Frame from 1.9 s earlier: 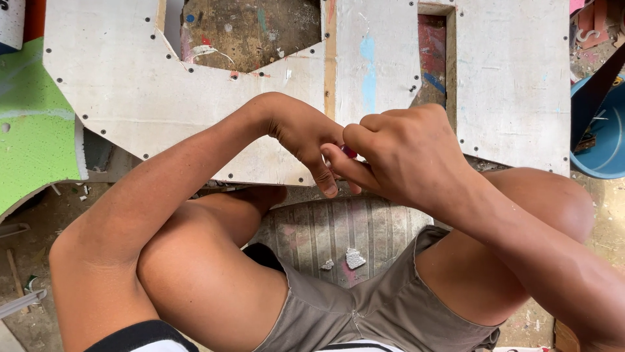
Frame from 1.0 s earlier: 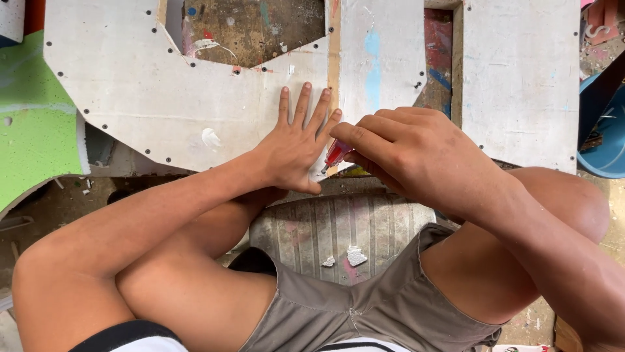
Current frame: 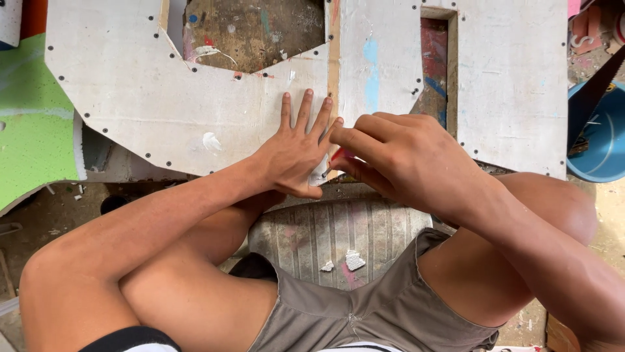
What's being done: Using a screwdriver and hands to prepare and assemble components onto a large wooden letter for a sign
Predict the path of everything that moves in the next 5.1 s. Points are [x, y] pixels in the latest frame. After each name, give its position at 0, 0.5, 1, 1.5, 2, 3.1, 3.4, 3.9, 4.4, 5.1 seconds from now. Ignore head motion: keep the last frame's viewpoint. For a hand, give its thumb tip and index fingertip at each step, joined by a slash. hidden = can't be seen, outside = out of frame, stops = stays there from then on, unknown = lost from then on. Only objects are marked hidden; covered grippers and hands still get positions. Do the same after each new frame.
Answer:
red-handled screwdriver: [338, 157] [332, 157] [334, 160] [344, 158] [353, 161] [330, 160] [328, 157] [332, 161] [341, 163] [334, 169]
left hand: [325, 198]/[340, 119] [324, 194]/[342, 117] [326, 194]/[342, 116] [326, 194]/[341, 116] [328, 193]/[341, 117] [322, 193]/[342, 117] [329, 180]/[353, 162] [334, 178]/[344, 169] [334, 178]/[355, 162] [327, 190]/[357, 146]
right hand: [335, 159]/[337, 143] [365, 144]/[342, 136] [339, 164]/[330, 140] [327, 166]/[346, 145] [327, 170]/[376, 167] [343, 160]/[331, 149] [337, 165]/[318, 143] [343, 168]/[325, 150] [341, 172]/[326, 143] [335, 179]/[330, 162]

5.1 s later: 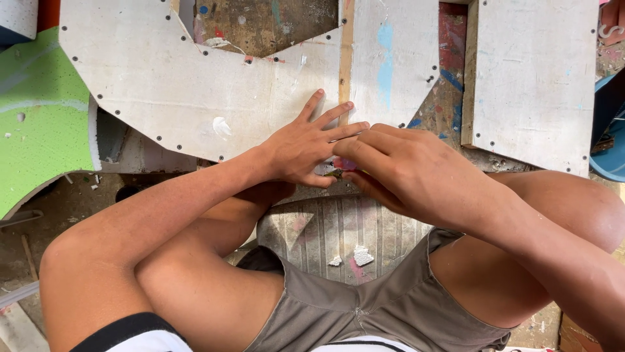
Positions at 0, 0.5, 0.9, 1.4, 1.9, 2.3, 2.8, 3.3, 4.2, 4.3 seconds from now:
red-handled screwdriver: [344, 163] [366, 151] [363, 148] [369, 150] [353, 150] [366, 149] [353, 146] [356, 146] [353, 139] [351, 142]
left hand: [337, 184]/[368, 140] [354, 170]/[359, 134] [356, 160]/[365, 142] [351, 158]/[371, 148] [350, 168]/[369, 161] [352, 182]/[358, 157] [349, 159]/[365, 156] [352, 173]/[359, 153] [349, 152]/[356, 154] [346, 153]/[369, 152]
right hand: [345, 174]/[340, 156] [345, 160]/[404, 165] [363, 166]/[375, 139] [341, 155]/[384, 151] [366, 156]/[342, 124] [343, 157]/[385, 148] [365, 153]/[338, 121] [346, 154]/[378, 147] [358, 142]/[355, 124] [355, 145]/[347, 116]

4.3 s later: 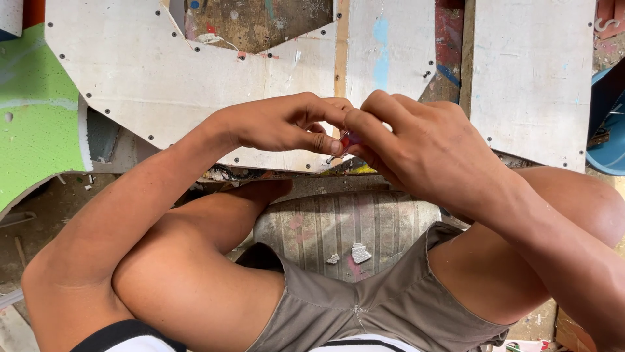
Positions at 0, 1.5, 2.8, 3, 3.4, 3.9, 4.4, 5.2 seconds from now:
left hand: [343, 151]/[367, 151] [338, 153]/[356, 153] [341, 142]/[348, 138] [339, 147]/[357, 145] [338, 151]/[359, 142] [349, 160]/[338, 146] [342, 159]/[348, 154] [340, 157]/[343, 151]
right hand: [352, 143]/[343, 113] [370, 134]/[333, 120] [351, 145]/[338, 117] [363, 142]/[329, 110] [351, 144]/[362, 136] [337, 151]/[359, 135] [354, 148]/[332, 130] [338, 141]/[370, 135]

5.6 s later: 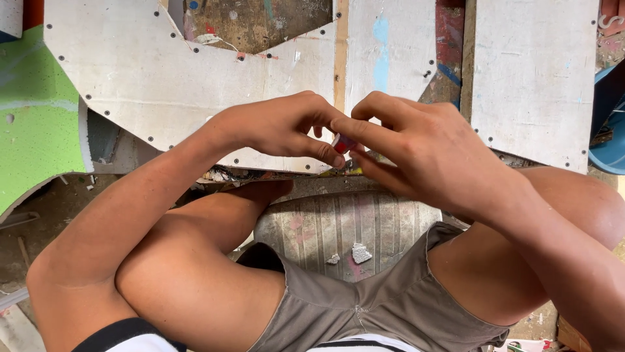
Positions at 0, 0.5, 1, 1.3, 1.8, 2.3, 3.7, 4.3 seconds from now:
red-handled screwdriver: [343, 144] [343, 147] [349, 142] [344, 136] [342, 147] [340, 158] [349, 132] [341, 150]
left hand: [346, 169]/[354, 162] [339, 167]/[345, 169] [330, 153]/[336, 152] [348, 158]/[335, 146] [340, 176]/[339, 158] [334, 173]/[343, 164] [345, 151]/[322, 150] [332, 168]/[335, 170]
right hand: [353, 152]/[333, 120] [337, 156]/[355, 141] [335, 141]/[366, 139] [337, 148]/[360, 120] [347, 150]/[345, 134] [350, 145]/[354, 139] [342, 137]/[367, 123] [347, 151]/[340, 130]

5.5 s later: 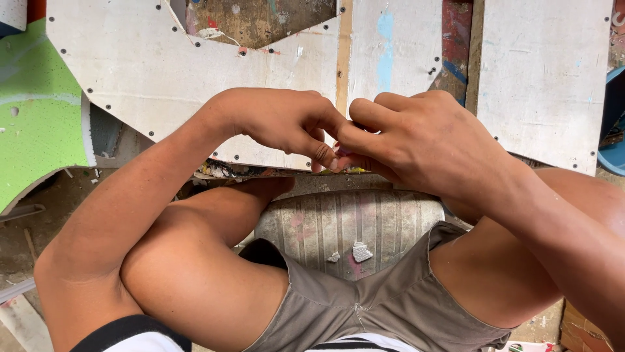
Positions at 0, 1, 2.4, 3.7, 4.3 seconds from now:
left hand: [332, 166]/[335, 169] [335, 159]/[331, 150] [373, 117]/[349, 154] [358, 134]/[331, 159] [352, 129]/[375, 143]
right hand: [354, 150]/[353, 130] [335, 151]/[347, 136] [522, 175]/[549, 188] [564, 154]/[578, 166] [574, 160]/[601, 199]

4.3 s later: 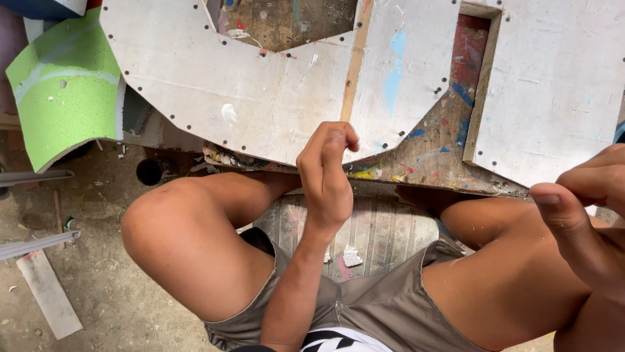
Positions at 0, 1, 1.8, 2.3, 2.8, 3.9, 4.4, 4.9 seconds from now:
left hand: [334, 134]/[357, 150] [335, 133]/[329, 165] [341, 139]/[320, 165] [343, 142]/[317, 164] [343, 147]/[316, 163] [326, 134]/[341, 157] [332, 126]/[327, 166] [338, 133]/[314, 162]
right hand: [536, 188]/[565, 230] [542, 197]/[591, 244] [541, 194]/[587, 240] unknown

